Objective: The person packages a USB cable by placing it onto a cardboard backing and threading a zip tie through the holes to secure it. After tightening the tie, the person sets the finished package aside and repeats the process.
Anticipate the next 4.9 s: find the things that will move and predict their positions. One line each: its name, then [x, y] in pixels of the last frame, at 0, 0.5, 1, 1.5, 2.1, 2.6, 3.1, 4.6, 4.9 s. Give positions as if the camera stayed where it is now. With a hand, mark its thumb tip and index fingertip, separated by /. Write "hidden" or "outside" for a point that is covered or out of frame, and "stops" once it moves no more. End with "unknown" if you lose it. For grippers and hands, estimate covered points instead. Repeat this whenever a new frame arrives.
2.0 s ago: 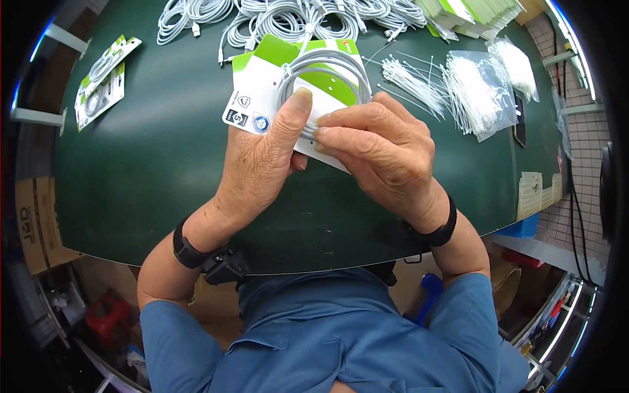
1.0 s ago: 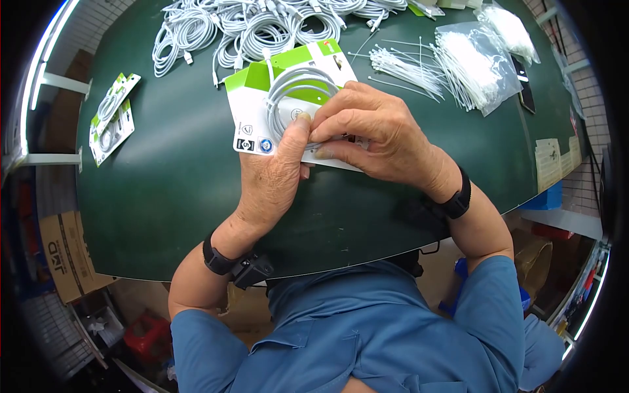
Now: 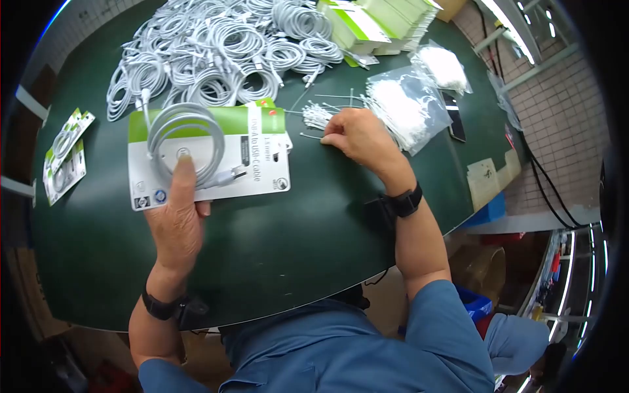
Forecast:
green and white cardboard backing card: [208, 155] [208, 153] [315, 264] [314, 268] [311, 281] [320, 296] [307, 267] [257, 132] [254, 134]
coiled white USB cable: [186, 143] [194, 146] [344, 278] [351, 285] [388, 342] [390, 332] [352, 270] [265, 129] [263, 126]
white zip tie: [316, 138] [326, 119] [328, 136] [314, 182] [346, 241] [310, 257] [303, 209] [255, 203] [276, 194]
left hand: [184, 157]/[182, 147] [194, 162]/[188, 152] [296, 267]/[306, 250] [288, 273]/[308, 256] [295, 281]/[318, 270] [295, 279]/[317, 265] [289, 254]/[304, 235] [255, 145]/[254, 134] [257, 148]/[257, 138]
right hand: [328, 142]/[333, 135] [326, 122]/[329, 121] [324, 148]/[329, 139] [323, 187]/[326, 184] [322, 245]/[318, 238] [317, 250]/[306, 251] [318, 201]/[319, 180] [268, 189]/[261, 193] [271, 173]/[267, 174]

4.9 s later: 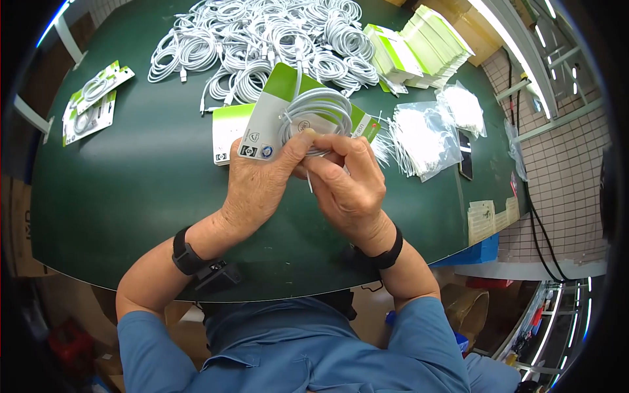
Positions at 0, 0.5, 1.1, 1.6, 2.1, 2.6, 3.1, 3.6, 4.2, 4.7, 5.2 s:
green and white cardboard backing card: [307, 124] [310, 130] [313, 125] [316, 118] [318, 116] [318, 119] [325, 127] [320, 122] stops
coiled white USB cable: [316, 120] [321, 127] [321, 127] [321, 123] [318, 118] [319, 120] [329, 125] stops
white zip tie: [310, 182] [306, 177] [307, 180] [306, 196] [300, 195] [303, 196] [341, 144] [329, 140] [316, 165] [325, 173] [325, 174]
left hand: [309, 136]/[307, 129] [308, 137]/[306, 130] [306, 138]/[303, 127] [308, 131]/[299, 114] [310, 129]/[296, 105] [311, 131]/[300, 105] [316, 139]/[313, 120] [316, 137]/[315, 125] [317, 143]/[319, 138] [318, 136]/[316, 124] [317, 135]/[316, 124]
right hand: [309, 163]/[310, 160] [314, 168]/[311, 161] [313, 168]/[313, 163] [307, 179]/[313, 172] [302, 202]/[309, 196] [303, 200]/[310, 194] [334, 147]/[344, 145] [332, 147]/[328, 132] [328, 167]/[316, 152] [336, 171]/[338, 167] [337, 167]/[338, 163]

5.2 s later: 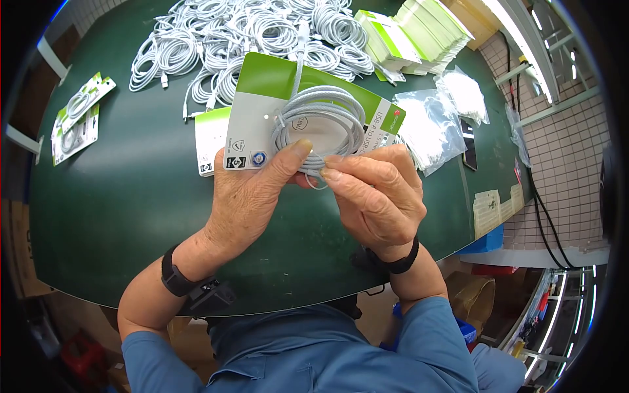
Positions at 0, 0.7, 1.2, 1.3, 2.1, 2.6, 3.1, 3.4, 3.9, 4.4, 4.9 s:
green and white cardboard backing card: [311, 124] [313, 128] [316, 126] [309, 127] [300, 115] [302, 116] [306, 121] [333, 159] [347, 185] [346, 185] [327, 185]
coiled white USB cable: [319, 128] [322, 131] [319, 126] [318, 130] [301, 116] [306, 120] [313, 129] [338, 167] [351, 201] [352, 203] [331, 201]
white zip tie: [316, 186] [306, 178] [310, 172] [309, 167] [297, 153] [301, 158] [302, 161] [323, 196] [332, 219] [333, 204] [334, 188]
left hand: [304, 141]/[304, 127] [305, 153]/[305, 143] [303, 147]/[304, 131] [303, 144]/[301, 122] [287, 130]/[281, 95] [290, 135]/[286, 103] [296, 141]/[295, 113] [326, 180]/[326, 143] [337, 204]/[337, 162] [334, 205]/[336, 163] [318, 202]/[317, 169]
right hand: [331, 175]/[329, 174] [326, 173]/[320, 171] [331, 166]/[333, 160] [365, 146]/[375, 140] [318, 175]/[322, 165] [322, 168]/[330, 156] [399, 119]/[398, 111] [376, 131]/[356, 134] [354, 185]/[330, 178] [344, 175]/[329, 159] [330, 161]/[327, 163]

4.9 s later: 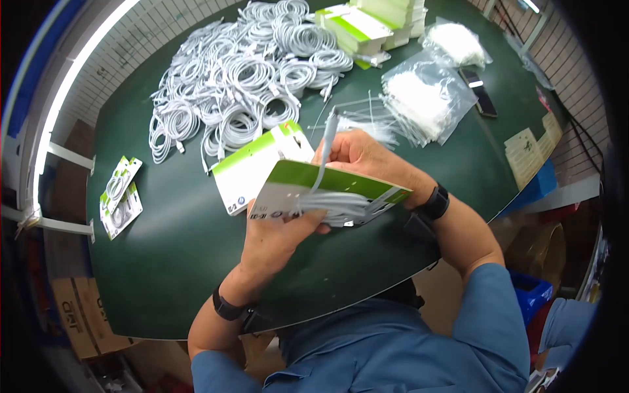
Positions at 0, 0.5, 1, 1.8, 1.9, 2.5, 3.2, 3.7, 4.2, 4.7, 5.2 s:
green and white cardboard backing card: [324, 193] [310, 188] [290, 164] [299, 203] [297, 203] [299, 203] [296, 192] [298, 189] [309, 189] [306, 195] [323, 202]
coiled white USB cable: [332, 205] [308, 206] [287, 168] [289, 213] [290, 210] [299, 205] [299, 196] [300, 193] [305, 197] [305, 202] [320, 210]
white zip tie: [327, 195] [323, 181] hidden hidden hidden hidden hidden hidden hidden hidden [313, 184]
white zip tie: hidden hidden hidden hidden hidden hidden hidden hidden hidden [356, 132] [348, 106]
left hand: [319, 211]/[312, 182] [302, 193]/[294, 172] [281, 186]/[272, 163] [278, 214]/[263, 175] [278, 215]/[271, 177] [281, 212]/[287, 175] [283, 201]/[283, 192] [284, 201]/[284, 190] [284, 203]/[286, 195] [285, 204]/[285, 198] [297, 216]/[300, 207]
right hand: [320, 171]/[321, 173] [325, 173]/[330, 172] [327, 160]/[319, 139] [320, 200]/[303, 181] [318, 199]/[301, 178] [308, 199]/[311, 186] [313, 189]/[318, 180] [315, 188]/[318, 182] [354, 135]/[355, 129] [357, 133]/[360, 131] [354, 113]/[355, 108]

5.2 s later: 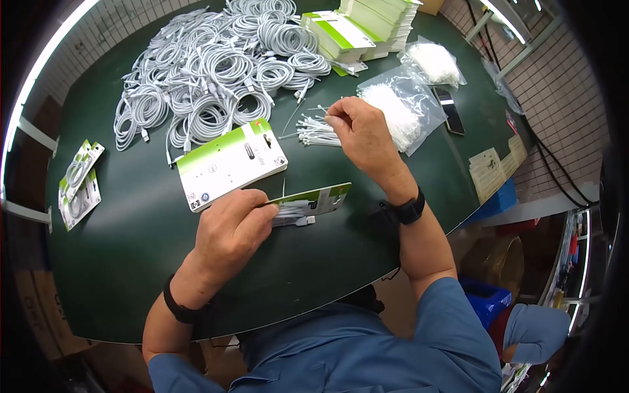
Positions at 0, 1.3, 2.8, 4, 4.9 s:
green and white cardboard backing card: [293, 204] [300, 212] [303, 218] [280, 230] [292, 239]
coiled white USB cable: [290, 212] [297, 218] [301, 226] [280, 228] [291, 237]
white zip tie: [284, 185] [293, 198] hidden hidden hidden
white zip tie: [324, 110] [288, 174] [282, 196] [271, 190] [273, 194]
left hand: [265, 217]/[270, 208] [274, 221]/[278, 214] [276, 225]/[278, 223] [265, 216]/[264, 206] [274, 226]/[273, 218]
right hand: [330, 118]/[332, 113] [284, 159]/[287, 168] [284, 207]/[275, 200] [288, 209]/[268, 191] [276, 186]/[276, 181]

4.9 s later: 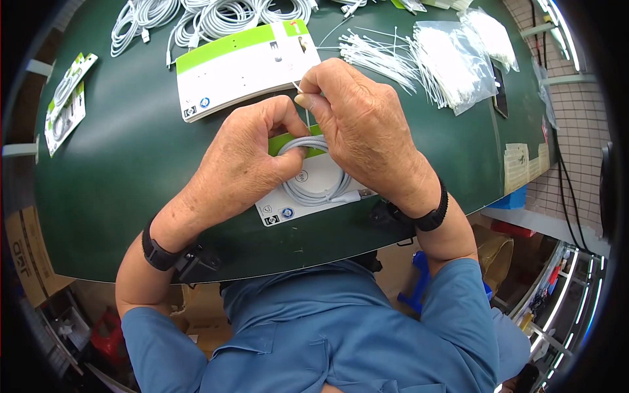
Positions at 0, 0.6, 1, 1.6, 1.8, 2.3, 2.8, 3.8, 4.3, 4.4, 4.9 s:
green and white cardboard backing card: [314, 175] [311, 177] [306, 173] [299, 169] [295, 165] [286, 149] stops
coiled white USB cable: [314, 172] [312, 174] [307, 171] [300, 166] [296, 162] [286, 148] stops
white zip tie: [305, 108] [306, 112] [308, 106] [300, 131] [300, 126] [302, 123] [301, 121] stops
left hand: [294, 153]/[295, 142] [293, 156]/[295, 146] [289, 152]/[291, 142] [281, 149]/[295, 132] [276, 142]/[295, 127] [261, 133]/[285, 113] [260, 131]/[282, 112] [265, 132]/[284, 113] stops
right hand: [309, 98]/[313, 92] [308, 93]/[312, 87] [305, 109]/[294, 96] [319, 157]/[291, 142] [317, 150]/[292, 139] [321, 140]/[310, 137] [311, 135]/[315, 143] [310, 134]/[308, 124] [312, 133]/[310, 122] [313, 132]/[310, 124] [309, 130]/[308, 128]

